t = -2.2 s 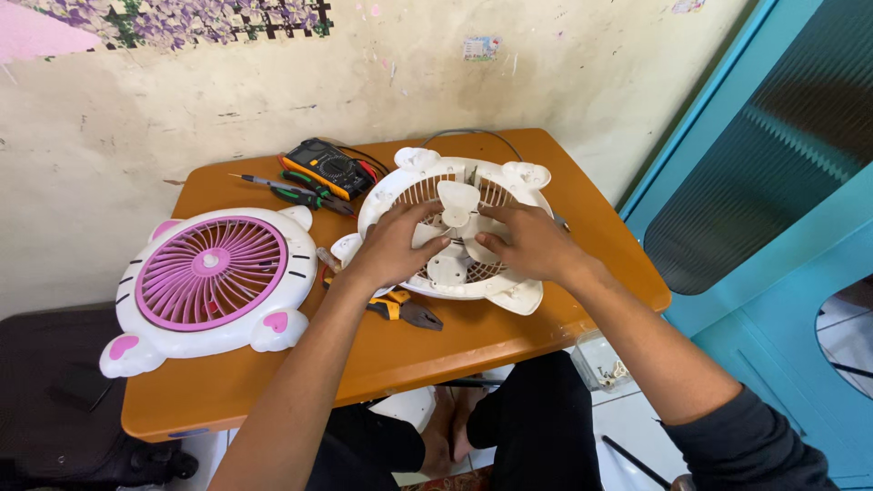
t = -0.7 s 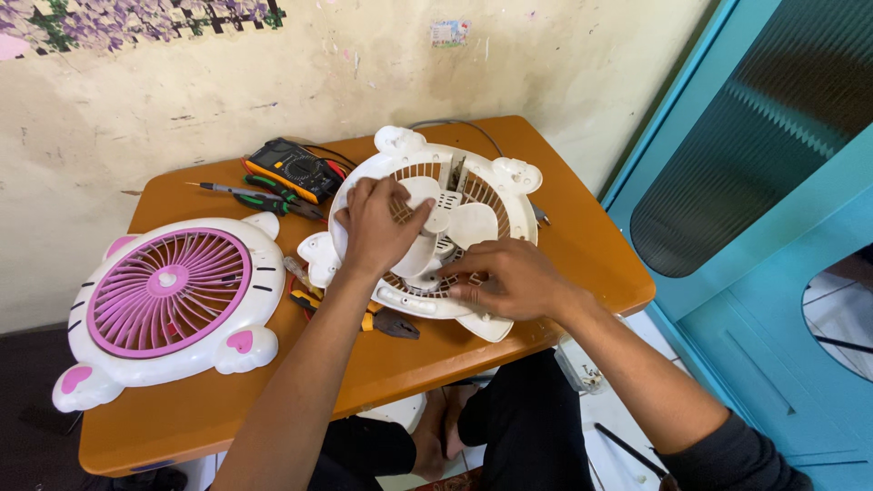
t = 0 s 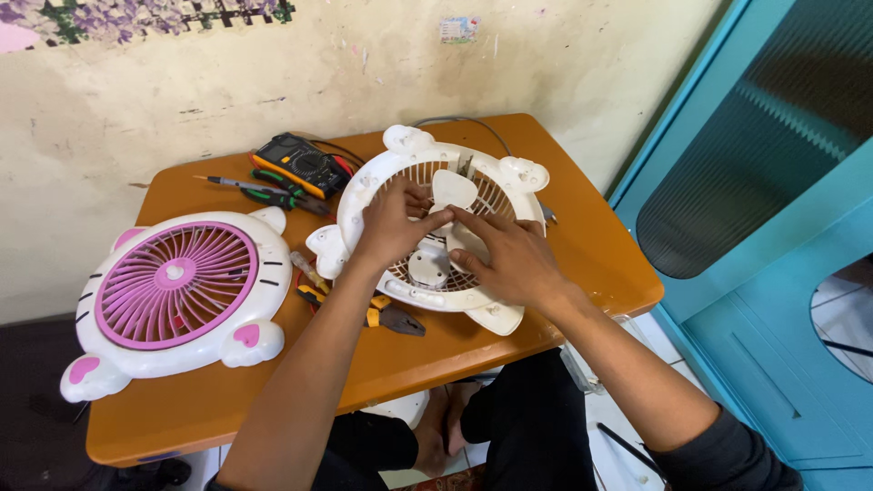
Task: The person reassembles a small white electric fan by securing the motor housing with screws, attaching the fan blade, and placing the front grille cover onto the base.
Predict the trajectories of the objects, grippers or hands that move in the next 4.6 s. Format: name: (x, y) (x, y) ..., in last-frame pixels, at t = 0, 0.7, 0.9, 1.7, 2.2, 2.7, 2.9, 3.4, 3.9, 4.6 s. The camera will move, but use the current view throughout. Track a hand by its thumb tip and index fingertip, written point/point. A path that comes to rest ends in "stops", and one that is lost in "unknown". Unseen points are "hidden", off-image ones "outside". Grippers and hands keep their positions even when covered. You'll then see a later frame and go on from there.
pink and white fan grille cover: (179, 293) (179, 293) (179, 293) (179, 293) (179, 293) (179, 293) (170, 288) (173, 294) (111, 244) (475, 173)
white fan rear housing: (439, 229) (434, 231) (440, 227) (434, 229) (435, 226) (409, 252) stops
left hand: (450, 219)/(425, 198) (438, 228)/(415, 217) (435, 223)/(430, 222) (436, 222)/(424, 215) (432, 215)/(421, 189) (267, 332)/(256, 297) (103, 334)/(49, 321) (74, 357)/(90, 351) (17, 377)/(25, 359) (326, 279)/(316, 263)
right hand: (455, 255)/(458, 208) (445, 209)/(463, 190) (440, 204)/(445, 204) (443, 209)/(450, 223) (438, 195)/(468, 174) (266, 322)/(263, 290) (224, 382)/(235, 325) (226, 376)/(223, 322) (255, 351)/(232, 302) (579, 180)/(581, 158)

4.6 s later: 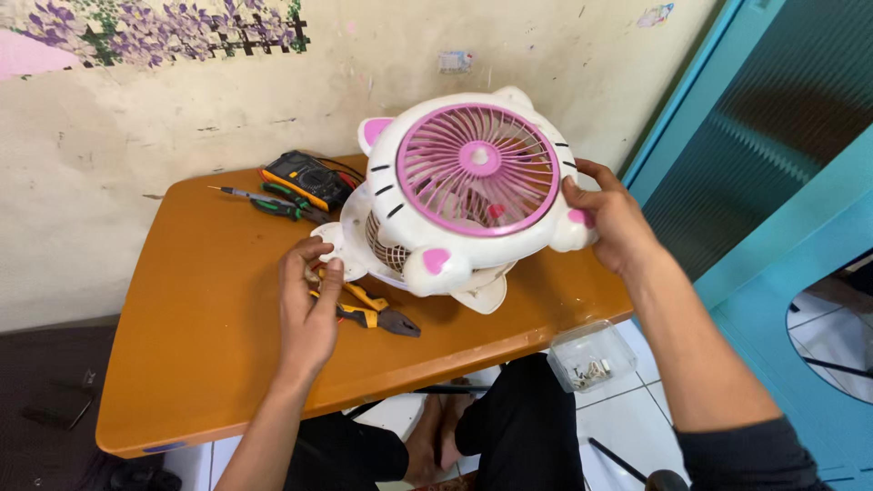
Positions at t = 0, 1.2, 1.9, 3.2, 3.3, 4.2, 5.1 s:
pink and white fan grille cover: (473, 177) (488, 162) (448, 194) (436, 207) (437, 207) (441, 214) (448, 208)
white fan rear housing: (409, 248) (409, 248) (409, 248) (409, 248) (409, 248) (427, 254) (425, 251)
left hand: (338, 261)/(329, 247) (314, 208)/(320, 191) (348, 203)/(353, 179) (385, 169)/(377, 163) (388, 167)/(378, 163) (349, 196)/(353, 198) (406, 302)/(385, 268)
right hand: (565, 180)/(567, 164) (581, 162)/(549, 165) (420, 333)/(408, 311) (495, 172)/(521, 189) (503, 176)/(531, 198) (515, 170)/(548, 158) (518, 192)/(550, 182)

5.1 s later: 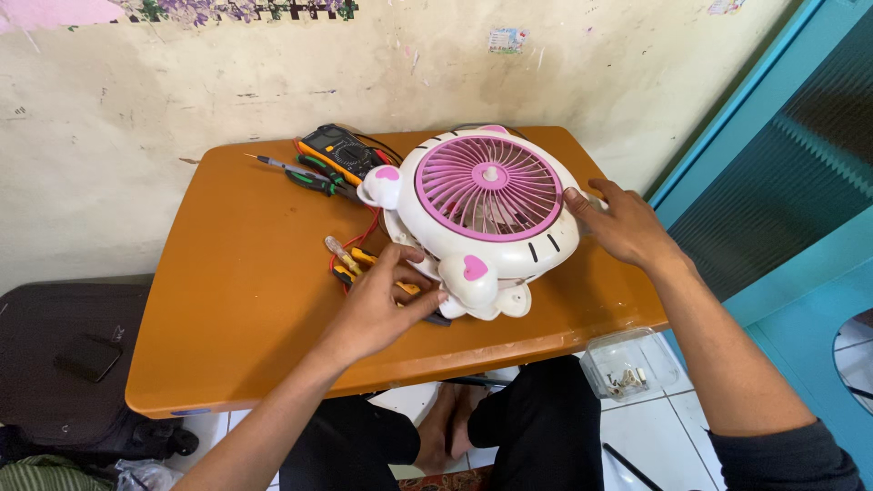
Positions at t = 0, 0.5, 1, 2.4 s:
pink and white fan grille cover: (486, 202) (486, 200) (499, 197) (454, 142)
left hand: (442, 296)/(421, 259) (462, 324)/(415, 248) (437, 301)/(400, 250) (335, 163)/(347, 144)
right hand: (564, 191)/(596, 183) (574, 187)/(608, 200) (616, 169)/(589, 198) (489, 244)/(481, 229)

